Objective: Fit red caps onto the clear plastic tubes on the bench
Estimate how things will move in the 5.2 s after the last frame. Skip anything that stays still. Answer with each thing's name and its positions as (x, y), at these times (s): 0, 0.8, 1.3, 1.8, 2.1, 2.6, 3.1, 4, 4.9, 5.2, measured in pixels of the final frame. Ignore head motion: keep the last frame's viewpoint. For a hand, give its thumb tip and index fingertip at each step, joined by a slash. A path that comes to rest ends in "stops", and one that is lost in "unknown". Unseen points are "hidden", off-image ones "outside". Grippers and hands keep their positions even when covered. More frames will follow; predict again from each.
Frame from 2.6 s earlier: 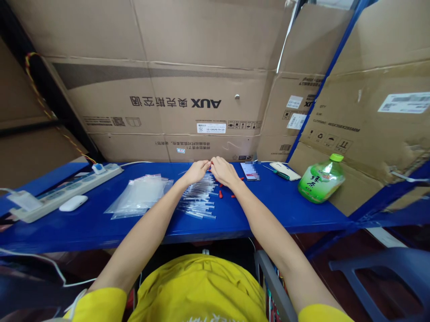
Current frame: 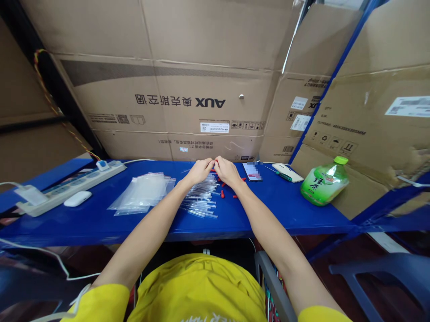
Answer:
left hand: (215, 162)/(212, 169) (214, 163)/(213, 167) (213, 162)/(211, 168) (211, 163)/(210, 169) (213, 162)/(211, 169) (214, 162)/(210, 171) (217, 156)/(216, 168) (211, 172)/(209, 172) (206, 171)/(207, 170) (203, 158)/(206, 159)
right hand: (215, 163)/(215, 164) (215, 163)/(214, 164) (214, 163)/(212, 162) (213, 163)/(213, 163) (214, 163)/(214, 162) (214, 164)/(214, 163) (216, 153)/(218, 163) (235, 160)/(234, 161) (240, 162)/(239, 164) (222, 159)/(220, 155)

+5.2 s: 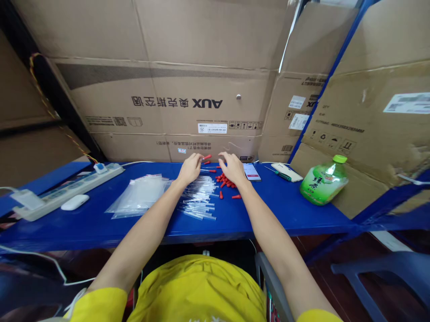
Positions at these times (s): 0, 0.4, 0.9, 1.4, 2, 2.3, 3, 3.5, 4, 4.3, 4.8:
left hand: (202, 159)/(205, 160) (209, 163)/(207, 169) (209, 165)/(209, 170) (212, 165)/(210, 171) (210, 164)/(210, 167) (209, 163)/(209, 167) (213, 162)/(210, 170) stops
right hand: (221, 160)/(219, 156) (212, 165)/(210, 161) (211, 167)/(212, 166) (211, 166)/(211, 166) (212, 165)/(211, 160) (211, 166)/(211, 163) (214, 165)/(214, 164) (217, 163)/(214, 162) (212, 166)/(210, 162) (212, 165)/(212, 164) (213, 165)/(213, 165)

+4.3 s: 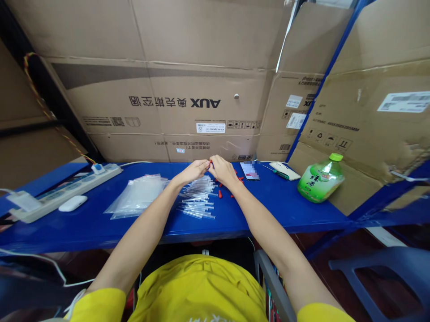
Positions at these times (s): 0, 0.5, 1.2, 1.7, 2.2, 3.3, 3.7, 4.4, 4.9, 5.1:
red cap: (210, 162) (211, 163) (210, 162) (213, 161) (212, 160) (220, 155) (226, 155) hidden hidden hidden
left hand: (214, 162)/(206, 169) (213, 161)/(206, 169) (209, 162)/(207, 170) (213, 163)/(210, 170) (210, 160)/(206, 169) (213, 160)/(209, 168) (208, 164)/(205, 170) (204, 169)/(204, 170) stops
right hand: (210, 164)/(210, 164) (211, 164)/(211, 165) (210, 164)/(211, 163) (215, 162)/(213, 164) (213, 162)/(212, 164) (228, 154)/(223, 155) (226, 157)/(224, 154) (214, 166)/(215, 166) (213, 170)/(209, 166) (210, 164)/(207, 161)

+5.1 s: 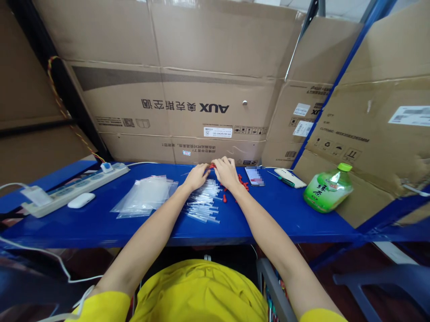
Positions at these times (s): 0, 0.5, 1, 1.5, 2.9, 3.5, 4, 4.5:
red cap: (212, 165) (212, 167) (214, 166) (215, 166) (215, 166) (214, 166) (222, 156) (215, 164)
left hand: (209, 171)/(211, 170) (211, 169)/(212, 173) (213, 168)/(211, 175) (214, 168)/(212, 175) (216, 168)/(212, 175) (216, 165)/(209, 174) (217, 158)/(212, 169) (213, 164)/(214, 162)
right hand: (216, 168)/(212, 165) (212, 170)/(213, 166) (213, 168)/(216, 169) (214, 169)/(217, 170) (216, 170)/(217, 171) (215, 167)/(217, 173) (230, 146)/(232, 157) (218, 158)/(225, 169)

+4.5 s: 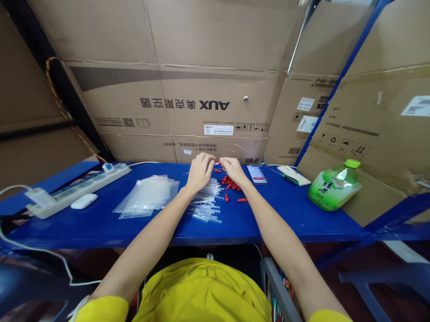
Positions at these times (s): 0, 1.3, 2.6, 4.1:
left hand: (214, 162)/(216, 160) (222, 166)/(213, 175) (207, 168)/(208, 167) (213, 171)/(214, 175)
right hand: (220, 157)/(227, 167) (220, 167)/(218, 169) (224, 173)/(227, 172) (216, 170)/(219, 169)

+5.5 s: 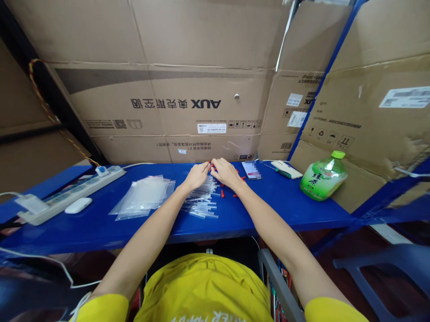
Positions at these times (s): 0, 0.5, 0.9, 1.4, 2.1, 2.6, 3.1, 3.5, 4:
right hand: (212, 168)/(212, 167) (211, 168)/(211, 169) (212, 167)/(211, 166) (212, 166)/(211, 164) (213, 167)/(212, 168) (213, 166)/(211, 157) (212, 166)/(212, 165) stops

